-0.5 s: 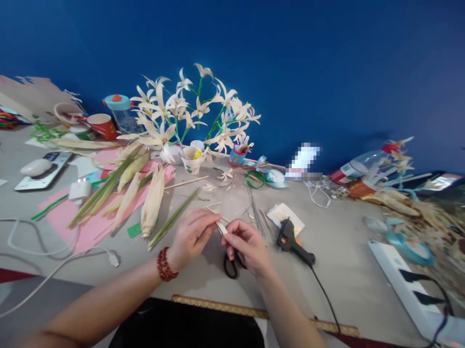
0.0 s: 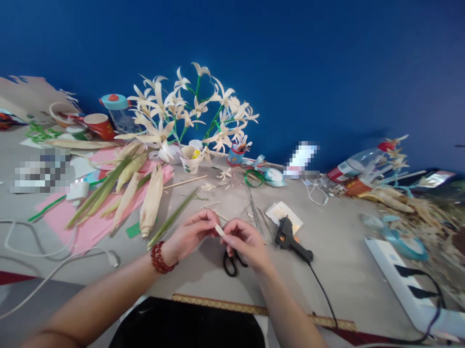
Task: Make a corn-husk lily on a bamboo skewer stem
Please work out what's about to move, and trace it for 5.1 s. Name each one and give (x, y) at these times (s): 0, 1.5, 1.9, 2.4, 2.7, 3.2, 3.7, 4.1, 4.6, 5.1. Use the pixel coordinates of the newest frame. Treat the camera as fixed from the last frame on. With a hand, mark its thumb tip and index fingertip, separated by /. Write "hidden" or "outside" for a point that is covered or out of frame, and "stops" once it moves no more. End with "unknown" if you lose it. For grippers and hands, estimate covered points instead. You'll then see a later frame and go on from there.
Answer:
black-handled scissors: (230, 258) (230, 258) (230, 258) (229, 253) (233, 253) (228, 245) (223, 245) (224, 246) (224, 246) (237, 248)
small corn-husk petal: (220, 231) (221, 228) (219, 225) (212, 218) (212, 219) (208, 218) (208, 216) (208, 217) (208, 217) (211, 220)
right hand: (223, 236)/(225, 236) (228, 229)/(229, 235) (224, 226)/(222, 233) (233, 257)/(237, 252) (242, 260)/(244, 260) (227, 253)/(234, 252) (221, 255)/(227, 254) (222, 256)/(228, 256) (222, 254)/(229, 258) (230, 253)/(240, 256)

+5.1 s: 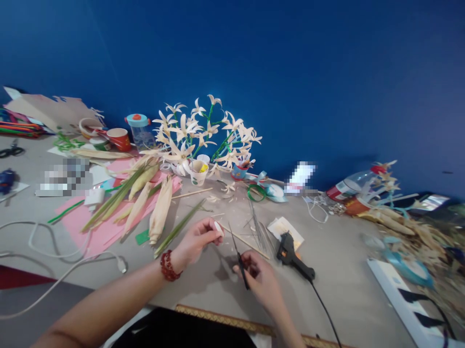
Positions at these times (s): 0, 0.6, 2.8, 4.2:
black-handled scissors: (240, 260) (235, 270) stops
small corn-husk petal: (219, 229) (214, 215) (213, 200) (213, 200)
pale dried corn husk: (138, 209) (138, 209) (138, 209) (244, 218)
left hand: (223, 232)/(218, 233) (215, 217)/(213, 221) (137, 205)/(139, 200) (234, 228)/(228, 231)
right hand: (234, 265)/(243, 269) (243, 279)/(244, 271) (230, 272)/(228, 276) (239, 230)/(241, 232)

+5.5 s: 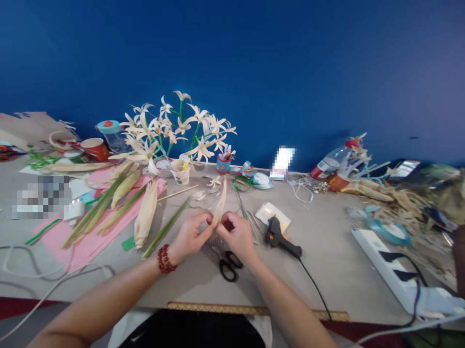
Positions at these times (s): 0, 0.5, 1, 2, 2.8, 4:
pale dried corn husk: (219, 207) hidden hidden (135, 206) stops
thin corn-husk strip: hidden (257, 201) (238, 205) (222, 231) (213, 233) (212, 228)
right hand: (221, 224)/(224, 228) (263, 196)/(264, 199) (238, 207)/(241, 212) (227, 222)/(228, 226) (219, 228)/(223, 233) (220, 234)/(224, 236)

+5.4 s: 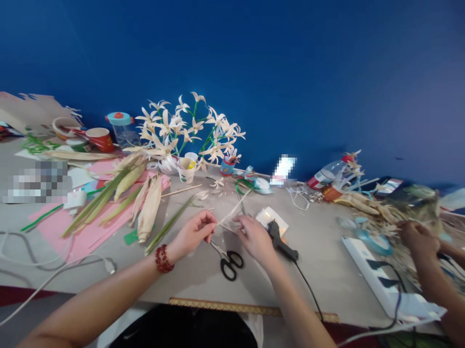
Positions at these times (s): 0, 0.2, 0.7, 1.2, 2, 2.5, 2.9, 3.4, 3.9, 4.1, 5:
thin corn-husk strip: (231, 213) (226, 209) (226, 207) (224, 208) (231, 211) (223, 223) (233, 215) (230, 229) (237, 218) (240, 218) (235, 224)
bamboo skewer: (229, 229) (228, 229) (223, 221) (223, 219) (229, 217) (232, 217) (234, 216) (241, 212) (243, 212) (228, 218) (228, 220)
left hand: (218, 223)/(214, 225) (218, 223)/(216, 221) (217, 223)/(211, 200) (216, 228)/(205, 197) (219, 228)/(220, 234) (221, 231)/(219, 238) (221, 231)/(219, 237) (219, 228)/(216, 235) (217, 225)/(215, 232) (220, 231)/(219, 237) (220, 233)/(219, 239)
right hand: (238, 228)/(232, 222) (235, 233)/(232, 233) (231, 229)/(226, 221) (221, 224)/(224, 239) (224, 226)/(227, 242) (226, 229)/(228, 244) (228, 230)/(227, 244) (234, 227)/(236, 244) (238, 225)/(236, 241) (223, 232)/(225, 248) (222, 235)/(224, 249)

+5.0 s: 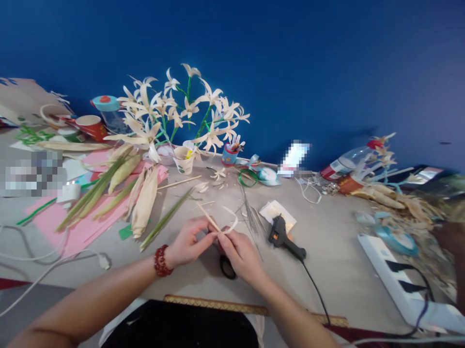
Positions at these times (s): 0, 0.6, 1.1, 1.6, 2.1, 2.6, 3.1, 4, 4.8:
thin corn-husk strip: (235, 222) (232, 226) (229, 221) (234, 224) (224, 226) (236, 223) (220, 215) (236, 263) (235, 267)
bamboo skewer: (219, 230) (247, 227) (220, 231) (255, 226) (220, 232) (260, 225) (233, 230) (223, 231) (223, 231)
left hand: (218, 233)/(216, 238) (214, 226)/(210, 232) (219, 234)/(217, 240) (213, 226)/(209, 232) (218, 235)/(217, 240) (213, 223)/(209, 229) (207, 222)/(205, 226) (218, 235)/(220, 223) (216, 229)/(216, 233)
right hand: (220, 236)/(222, 250) (247, 222)/(252, 247) (221, 233)/(225, 253) (253, 219)/(259, 245) (221, 233)/(226, 254) (261, 219)/(267, 245) (237, 231)/(237, 240) (229, 231)/(224, 230) (223, 231)/(220, 234)

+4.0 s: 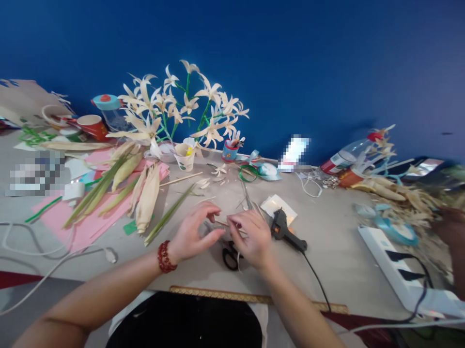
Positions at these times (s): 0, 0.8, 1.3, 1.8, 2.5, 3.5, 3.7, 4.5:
thin corn-husk strip: (238, 253) (237, 257) (240, 257) (240, 257) (245, 255) (252, 245) (248, 239) (233, 212)
left hand: (220, 227)/(222, 216) (218, 222)/(218, 225) (215, 223)/(213, 227) (218, 224)/(219, 226) (213, 222)/(216, 216) (218, 217)/(223, 229) (221, 229)/(220, 232) (224, 233)/(221, 237)

